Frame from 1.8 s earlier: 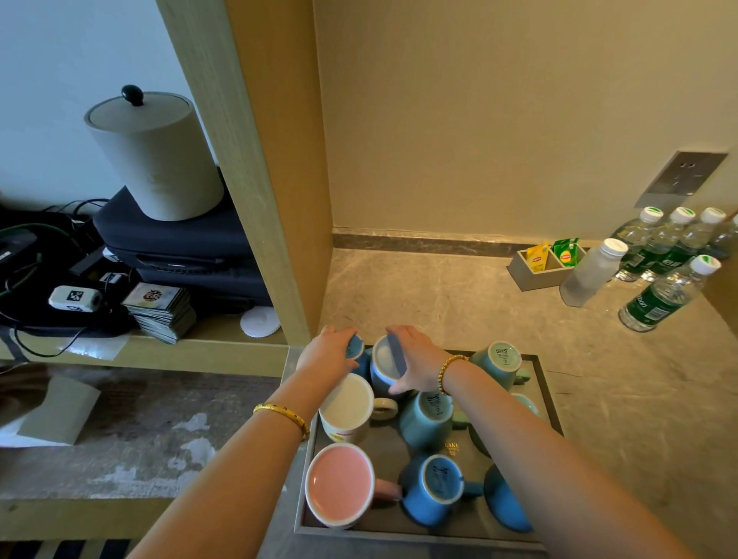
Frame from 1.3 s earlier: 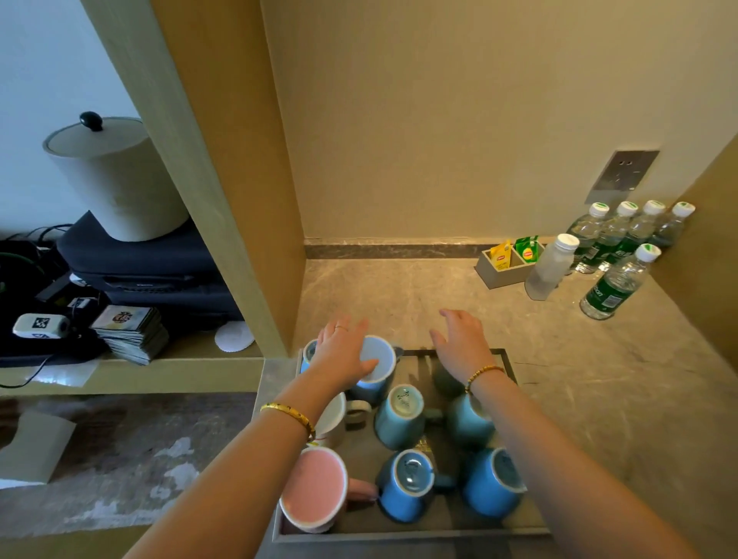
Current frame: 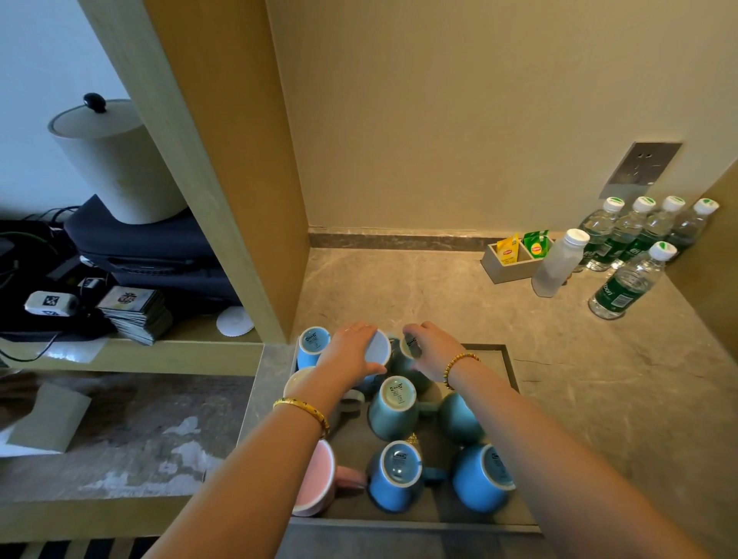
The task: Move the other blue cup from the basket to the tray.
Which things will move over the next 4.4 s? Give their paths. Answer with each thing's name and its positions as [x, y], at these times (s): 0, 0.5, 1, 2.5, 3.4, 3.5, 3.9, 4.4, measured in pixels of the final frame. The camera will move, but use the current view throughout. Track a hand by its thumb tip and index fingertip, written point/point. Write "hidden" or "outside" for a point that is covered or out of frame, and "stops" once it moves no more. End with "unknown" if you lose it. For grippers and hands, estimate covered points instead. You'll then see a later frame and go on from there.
cream mug: [302, 386] [302, 386] [305, 406] [309, 403] [311, 407] [312, 406] [304, 399] [304, 399]
green mug: [393, 407] [393, 407] [393, 407] [382, 410] [363, 415] [365, 414] [360, 421] [368, 425]
left hand: [384, 365]/[374, 321] [345, 348]/[335, 318] [325, 413]/[323, 365] [328, 427]/[315, 377] [333, 414]/[316, 372] [329, 415]/[316, 373] [362, 398]/[358, 364] [373, 422]/[378, 386]
right hand: [407, 364]/[401, 329] [411, 348]/[411, 309] [364, 379]/[385, 358] [377, 408]/[393, 376] [359, 426]/[375, 374] [364, 424]/[385, 386] [377, 421]/[383, 390] [428, 384]/[421, 365]

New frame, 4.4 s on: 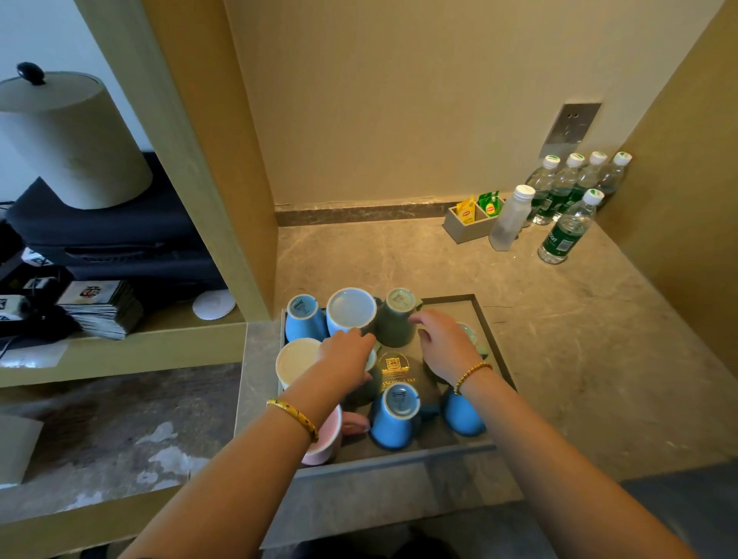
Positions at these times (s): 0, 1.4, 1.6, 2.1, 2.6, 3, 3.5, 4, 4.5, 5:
green mug: [461, 348] [417, 362] stops
pink mug: [325, 437] [325, 437] [325, 437] [325, 437] [321, 433] [322, 428] [321, 427] [320, 425] [316, 420] [315, 428]
blue mug: [395, 415] [395, 415] [395, 415] [395, 415] [395, 415] [395, 415] [395, 415] [395, 415] [395, 415] [388, 435]
left hand: [370, 372]/[369, 339] [370, 364]/[365, 336] [373, 364]/[364, 332] [340, 377]/[306, 340] [326, 454]/[322, 379] [342, 438]/[315, 379] [338, 449]/[317, 383] [338, 446]/[312, 387] [335, 434]/[296, 386] [330, 440]/[307, 381]
right hand: [416, 329]/[407, 314] [405, 365]/[396, 333] [403, 365]/[392, 330] [377, 350]/[374, 317] [346, 416]/[340, 382] [352, 418]/[339, 399] [346, 414]/[339, 412] [323, 416]/[312, 406] [335, 425]/[326, 419] [373, 380]/[379, 364]

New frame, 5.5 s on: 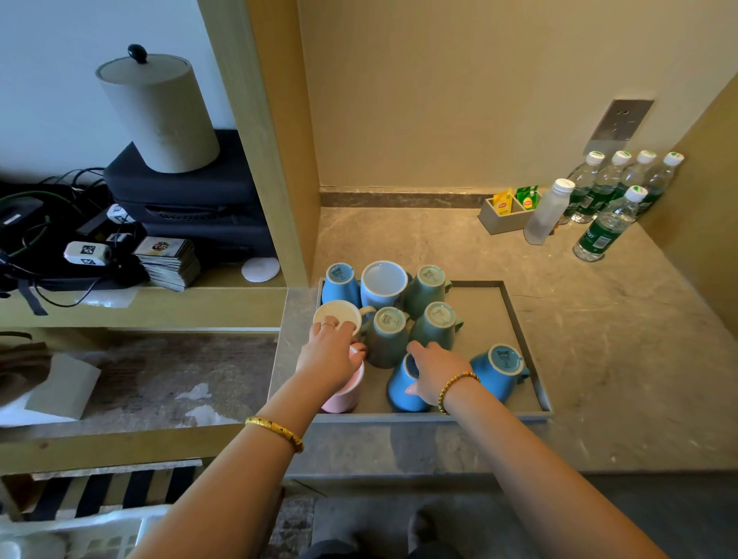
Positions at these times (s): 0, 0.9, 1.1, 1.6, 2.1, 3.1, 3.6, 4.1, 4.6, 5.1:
pink mug: [344, 386] [329, 371] stops
blue mug: [407, 385] [395, 386] [391, 385] [397, 381] [390, 382] [400, 391] [394, 383] stops
blue mug: [497, 372] [497, 372] [497, 372] [497, 372] [497, 372] [487, 376] [441, 381] [441, 380] [446, 380] [438, 385]
left hand: [362, 345]/[351, 323] [387, 387]/[383, 355] [385, 386]/[380, 361] [402, 386]/[407, 345] [401, 380]/[396, 346] [418, 367]/[400, 343] [409, 379]/[391, 345] [420, 376]/[407, 341] [454, 377]/[450, 339] [422, 348]/[408, 328]
right hand: [405, 386]/[411, 348] [391, 386]/[380, 355] [386, 388]/[378, 355] [407, 401]/[414, 393] [394, 391]/[396, 376] [486, 378]/[483, 345] [439, 386]/[438, 351] [441, 388]/[430, 346] [470, 387]/[456, 376] [444, 326]/[447, 332]

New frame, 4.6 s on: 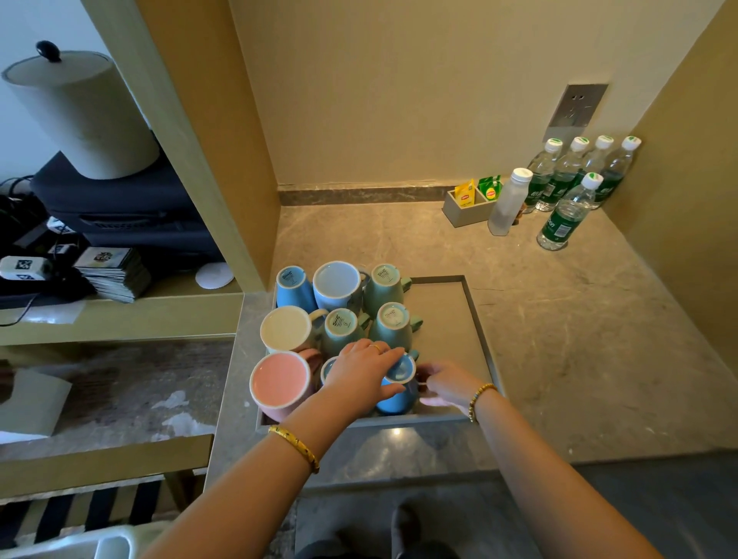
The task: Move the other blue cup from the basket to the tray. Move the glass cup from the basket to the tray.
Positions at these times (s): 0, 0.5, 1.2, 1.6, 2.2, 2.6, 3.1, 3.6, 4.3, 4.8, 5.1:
blue-gray glass cup: hidden outside outside outside outside outside outside outside [63, 413] [345, 314] [409, 288]
left hand: [404, 381]/[403, 341] [371, 353]/[358, 332] [248, 369]/[240, 359] [28, 550]/[23, 533] outside outside outside outside [25, 408]/[28, 403] [323, 314]/[323, 326] [409, 289]/[398, 278]
right hand: [425, 388]/[413, 377] [394, 328]/[398, 334] [275, 338]/[284, 343] [54, 518]/[58, 507] outside outside outside outside [66, 394]/[57, 416] [356, 286]/[337, 301] [421, 265]/[408, 273]

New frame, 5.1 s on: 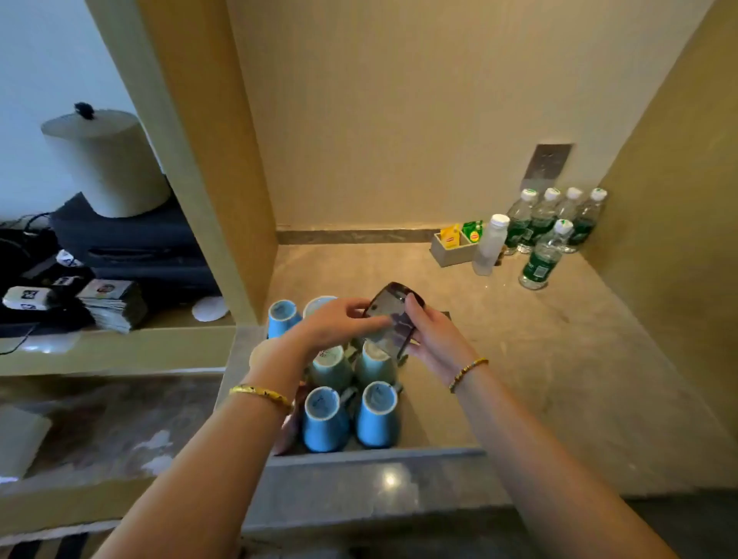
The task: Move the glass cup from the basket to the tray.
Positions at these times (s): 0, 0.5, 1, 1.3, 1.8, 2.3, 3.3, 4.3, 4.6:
blue-gray glass cup: [391, 319] [431, 305] [428, 322] [419, 327] [416, 322] [416, 323] [419, 322] hidden hidden
left hand: [390, 320]/[382, 310] [443, 315]/[432, 279] [394, 325]/[395, 301] [386, 320]/[388, 306] [415, 315]/[408, 307] [406, 322]/[407, 305] [408, 324]/[413, 294] outside outside
right hand: [402, 298]/[391, 306] [430, 295]/[438, 284] [417, 327]/[428, 298] [412, 336]/[419, 303] [411, 336]/[419, 310] [419, 334]/[417, 308] [430, 329]/[425, 300] outside outside

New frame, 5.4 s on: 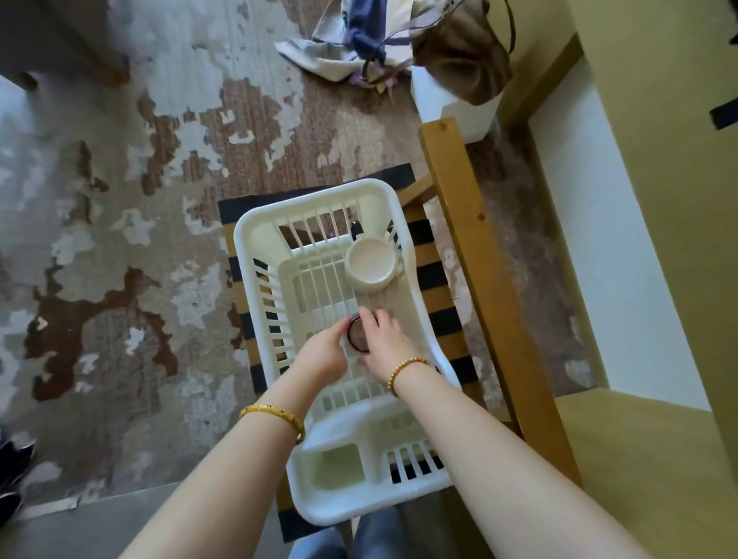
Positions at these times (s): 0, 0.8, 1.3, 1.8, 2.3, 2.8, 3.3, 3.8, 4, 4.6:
pink-tinted glass cup: [361, 333] [385, 382] outside hidden hidden hidden outside outside outside hidden
left hand: [330, 352]/[349, 307] [384, 414]/[363, 317] outside unknown
right hand: [362, 353]/[360, 304] [355, 394]/[419, 328] outside unknown

